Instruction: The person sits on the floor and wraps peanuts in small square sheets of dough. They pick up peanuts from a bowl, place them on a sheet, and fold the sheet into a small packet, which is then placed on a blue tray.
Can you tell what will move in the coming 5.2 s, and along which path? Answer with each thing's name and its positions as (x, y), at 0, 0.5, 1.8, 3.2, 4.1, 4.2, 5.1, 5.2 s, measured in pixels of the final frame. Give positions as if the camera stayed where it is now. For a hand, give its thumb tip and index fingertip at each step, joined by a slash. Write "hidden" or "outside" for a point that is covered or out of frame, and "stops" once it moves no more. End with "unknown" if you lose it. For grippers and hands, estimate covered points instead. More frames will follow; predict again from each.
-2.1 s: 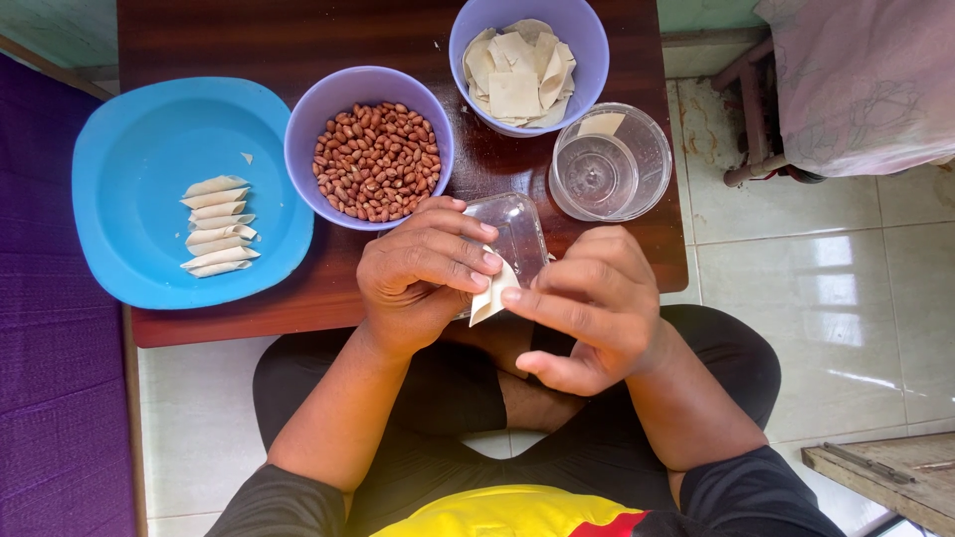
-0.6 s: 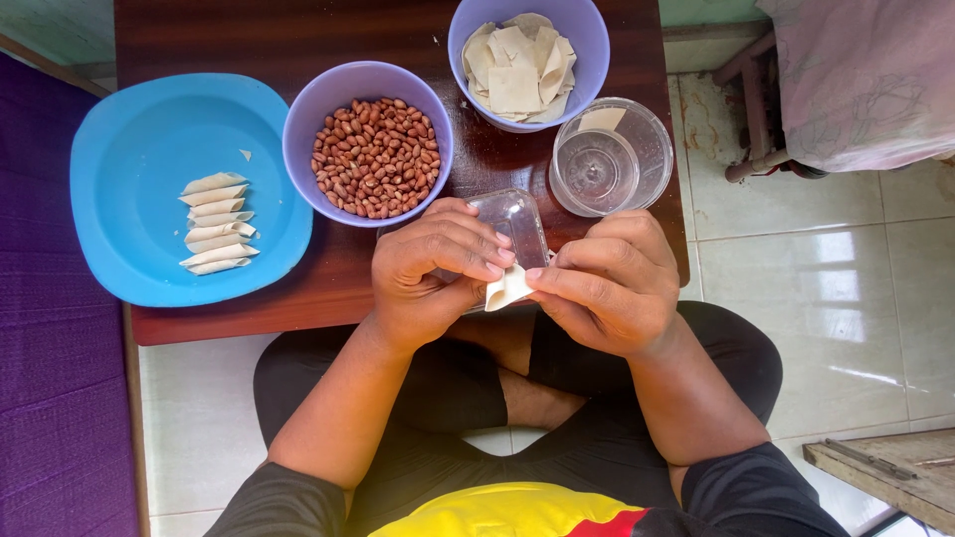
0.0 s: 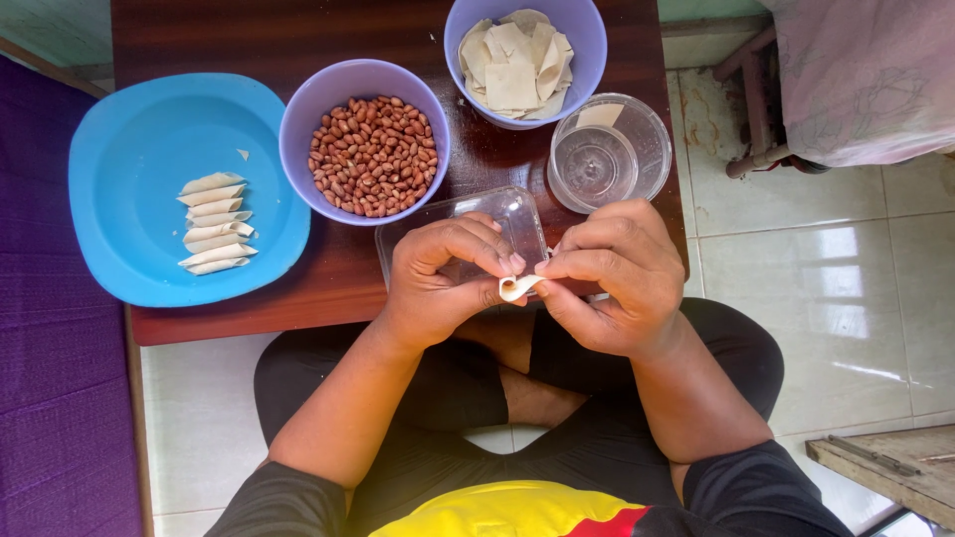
small pale dough wrapper: (518, 286) (519, 265) (522, 247) (524, 249) (529, 255) stops
left hand: (526, 295)/(505, 273) (530, 293)/(521, 246) (530, 268)/(522, 236) (524, 267)/(525, 230) (541, 302)/(544, 215) (544, 305)/(547, 218) (545, 313)/(549, 222) (545, 313)/(550, 221)
right hand: (537, 268)/(542, 270) (530, 260)/(542, 262) (528, 248)/(544, 255) (525, 255)/(548, 254) (518, 271)/(537, 242) (519, 272)/(537, 244) (520, 259)/(547, 247) (520, 258)/(546, 248)

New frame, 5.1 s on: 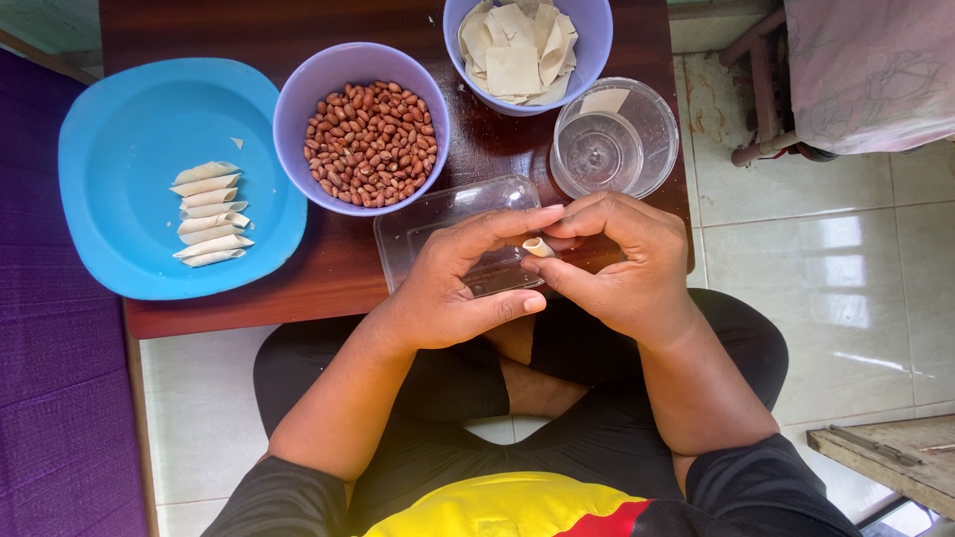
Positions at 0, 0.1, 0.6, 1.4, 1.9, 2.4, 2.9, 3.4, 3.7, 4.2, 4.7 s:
small pale dough wrapper: (539, 248) (539, 248) (540, 246) (530, 246) (527, 250) (518, 249) (505, 253) (500, 252) (497, 253) (518, 260) (528, 271)
left hand: (550, 308)/(555, 214) (551, 308)/(556, 213) (550, 305)/(555, 210) (534, 272)/(535, 218) (530, 273)/(519, 226) (526, 257)/(506, 227) (506, 261)/(498, 266) (506, 256)/(490, 270) (499, 255)/(478, 254) (522, 263)/(511, 243) (529, 282)/(534, 241)
right hand: (524, 252)/(552, 240) (524, 252)/(551, 241) (526, 252)/(551, 238) (531, 256)/(537, 238) (532, 258)/(537, 231) (535, 249)/(541, 234) (521, 284)/(548, 204) (505, 314)/(508, 237) (508, 306)/(505, 241) (523, 262)/(535, 255) (524, 269)/(558, 244)

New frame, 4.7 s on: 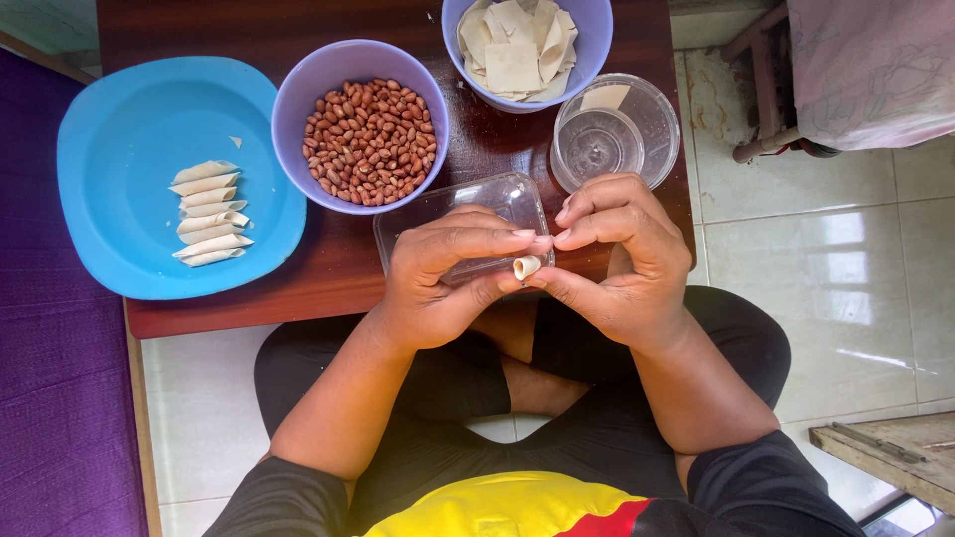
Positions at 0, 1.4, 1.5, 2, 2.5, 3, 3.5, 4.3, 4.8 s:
small pale dough wrapper: (527, 267) (530, 269) (531, 267) (526, 275) (520, 267) (507, 253) (502, 244) (495, 279) (485, 283)
left hand: (527, 278)/(532, 237) (534, 299)/(539, 236) (531, 297)/(534, 237) (526, 280)/(518, 242) (524, 270)/(508, 241) (513, 251)/(494, 231) (510, 247)/(498, 218) (494, 296)/(492, 258) (484, 296)/(481, 275)
right hand: (522, 266)/(557, 240) (520, 271)/(561, 232) (524, 272)/(567, 231) (532, 267)/(571, 231) (532, 277)/(540, 248) (524, 270)/(523, 243) (515, 262)/(519, 229) (507, 271)/(507, 278) (496, 287)/(504, 271)

